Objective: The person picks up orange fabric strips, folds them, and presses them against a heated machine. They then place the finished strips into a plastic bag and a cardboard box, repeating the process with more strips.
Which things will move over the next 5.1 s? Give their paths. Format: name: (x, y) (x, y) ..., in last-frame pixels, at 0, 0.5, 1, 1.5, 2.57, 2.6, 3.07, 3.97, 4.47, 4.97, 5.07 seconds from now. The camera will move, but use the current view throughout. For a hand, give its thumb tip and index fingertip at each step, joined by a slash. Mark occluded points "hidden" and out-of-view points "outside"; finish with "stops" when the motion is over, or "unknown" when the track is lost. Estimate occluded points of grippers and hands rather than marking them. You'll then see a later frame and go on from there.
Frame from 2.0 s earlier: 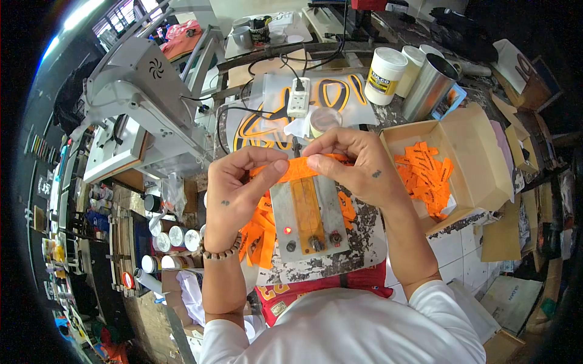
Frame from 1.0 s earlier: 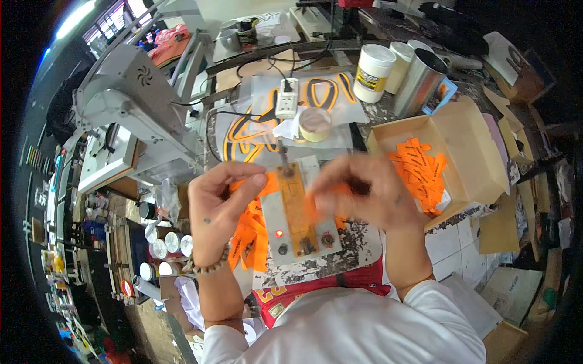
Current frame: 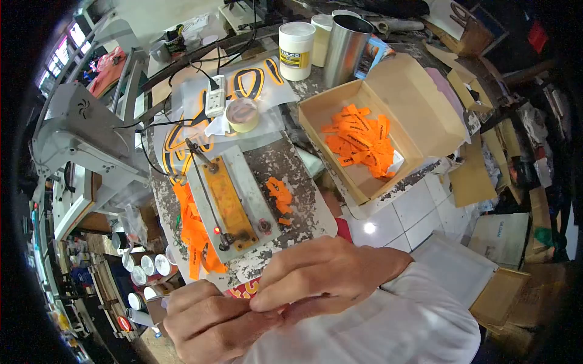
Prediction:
orange printed fabric strip: (282, 310) (240, 269) (197, 170) (193, 168) (198, 165) (198, 165) (200, 164) (239, 258) (368, 139) (364, 147) (361, 144)
left hand: (288, 324)/(256, 309) (227, 273)/(211, 260) (175, 181)/(172, 166) (175, 173)/(172, 158) (181, 164)/(181, 160) (181, 164)/(181, 160) (182, 164)/(183, 159) (172, 193)/(172, 189) (143, 259)/(140, 254) (120, 294)/(116, 289) (119, 305)/(113, 301)
right hand: (288, 323)/(271, 297) (262, 287)/(233, 254) (222, 179)/(205, 149) (198, 169)/(198, 153) (205, 158)/(202, 150) (205, 158)/(202, 150) (205, 156)/(203, 150) (244, 250)/(233, 234) (365, 140)/(369, 130) (362, 144)/(363, 136) (361, 146)/(362, 138)

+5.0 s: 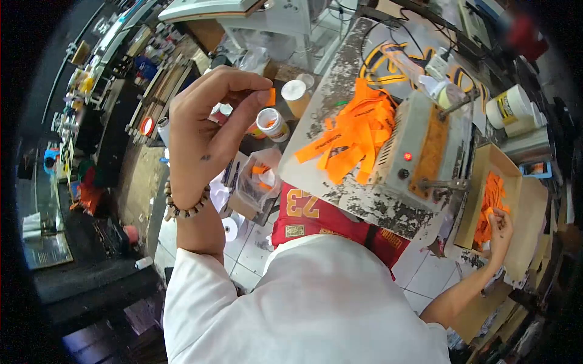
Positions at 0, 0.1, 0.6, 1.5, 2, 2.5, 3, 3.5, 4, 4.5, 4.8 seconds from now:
orange printed fabric strip: hidden hidden hidden (264, 153) (331, 221) (352, 218) (349, 209) (348, 202) (338, 199) (368, 216) (453, 204)
left hand: (258, 93)/(259, 83) (242, 101)/(242, 88) (349, 127)/(343, 116) (340, 147)/(373, 96) (335, 223)/(339, 200) (335, 211)/(327, 208) (299, 184)/(297, 175) (278, 155)/(279, 149) (257, 152)/(258, 145) (346, 226)/(351, 199) (436, 204)/(442, 180)
right hand: (492, 212)/(495, 208) (490, 212)/(493, 208) (502, 231)/(504, 227) (354, 260)/(357, 233) (349, 236)/(350, 210) (388, 235)/(392, 221) (398, 235)/(407, 225) (399, 236)/(407, 227) (397, 229)/(403, 226) (379, 244)/(384, 241) (467, 225)/(485, 223)

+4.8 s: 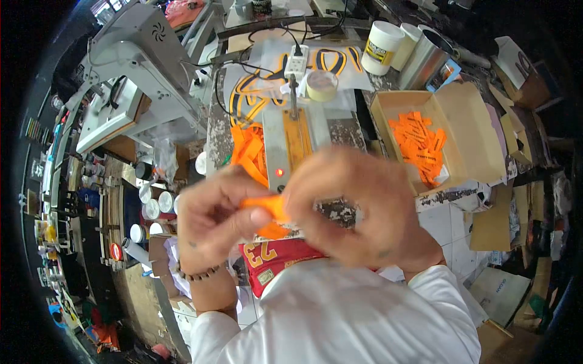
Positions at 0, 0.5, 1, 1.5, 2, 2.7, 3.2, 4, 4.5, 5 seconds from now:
orange printed fabric strip: (268, 207) (291, 102) (290, 100) (290, 99) (289, 99) (288, 102) (277, 221) (346, 226) (314, 119) (300, 104)
left hand: (262, 214)/(262, 191) (287, 96)/(282, 86) (282, 94)/(280, 85) (280, 94)/(281, 88) (279, 93)/(281, 88) (277, 95)/(278, 91) (299, 295)/(302, 287) (320, 260)/(326, 242) (304, 120)/(295, 104) (284, 100)/(284, 91)
right hand: (295, 214)/(296, 205) (315, 91)/(318, 85) (310, 91)/(311, 88) (309, 87)/(303, 86) (306, 88)/(302, 87) (306, 91)/(301, 89) (346, 158)/(345, 151) (363, 247)/(356, 206) (333, 135)/(321, 84) (317, 95)/(316, 88)

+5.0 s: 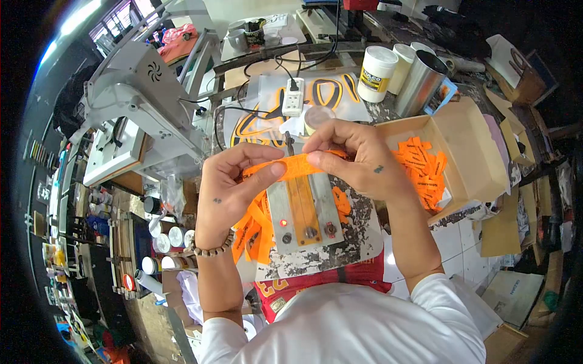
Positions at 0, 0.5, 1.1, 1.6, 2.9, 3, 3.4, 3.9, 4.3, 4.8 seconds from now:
orange printed fabric strip: (296, 167) (290, 164) (289, 163) (289, 163) (310, 347) (299, 343) (257, 303) (250, 275) (263, 283) (308, 296)
left hand: (280, 165)/(280, 153) (276, 160)/(277, 152) (275, 159)/(274, 151) (275, 160)/(275, 152) (278, 333)/(277, 327) (281, 335)/(281, 330) (263, 301)/(267, 291) (252, 277)/(246, 266) (267, 284)/(260, 273) (299, 300)/(296, 292)

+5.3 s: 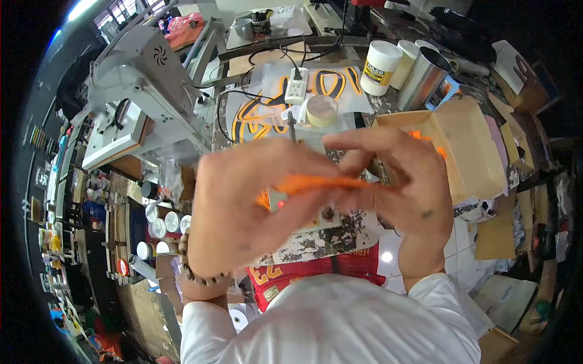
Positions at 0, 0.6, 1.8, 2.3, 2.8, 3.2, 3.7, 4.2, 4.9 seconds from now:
orange printed fabric strip: (314, 183) (301, 138) (298, 142) (299, 142) (359, 140) (429, 161) (426, 162) hidden hidden
left hand: (324, 192)/(319, 177) (282, 135)/(281, 126) (283, 139)/(283, 134) (283, 139)/(283, 135) (252, 168)/(251, 161) (233, 242)/(233, 240) (211, 206)/(211, 200) (241, 199)/(232, 194) (218, 180)/(221, 174)
right hand: (336, 206)/(334, 147) (313, 135)/(309, 123) (307, 134)/(303, 129) (305, 137)/(302, 130) (364, 138)/(362, 130) (429, 160)/(429, 156) (426, 161)/(430, 155) (337, 280)/(338, 274) (290, 272)/(292, 268)

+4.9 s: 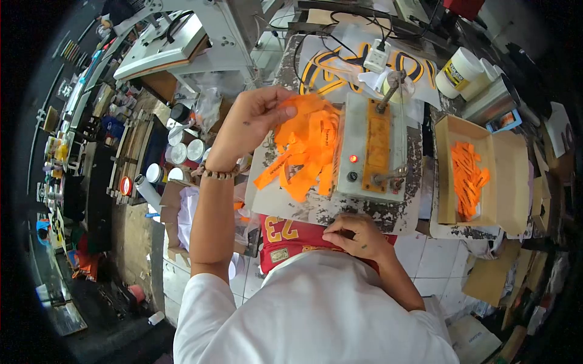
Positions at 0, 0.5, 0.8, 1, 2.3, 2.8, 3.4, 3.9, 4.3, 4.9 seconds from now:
orange printed fabric strip: (297, 106) (248, 210) (269, 253) (264, 256) (237, 255) (247, 248) (247, 245) (256, 242) (262, 241) (279, 247)
left hand: (293, 109)/(296, 105) (255, 220)/(250, 200) (265, 261)/(265, 258) (256, 264)/(254, 262) (243, 266)/(234, 261) (230, 251)/(227, 248) (232, 263)/(230, 260) (260, 257)/(255, 248) (254, 249)/(256, 246) (275, 255)/(270, 254)
right hand: (327, 236)/(330, 233) (259, 233)/(252, 208) (271, 229)/(256, 234) (269, 241)/(258, 242) (248, 246)/(242, 245) (256, 245)/(252, 237) (258, 246)/(256, 241) (270, 244)/(265, 240) (277, 248)/(274, 237) (287, 259)/(285, 251)

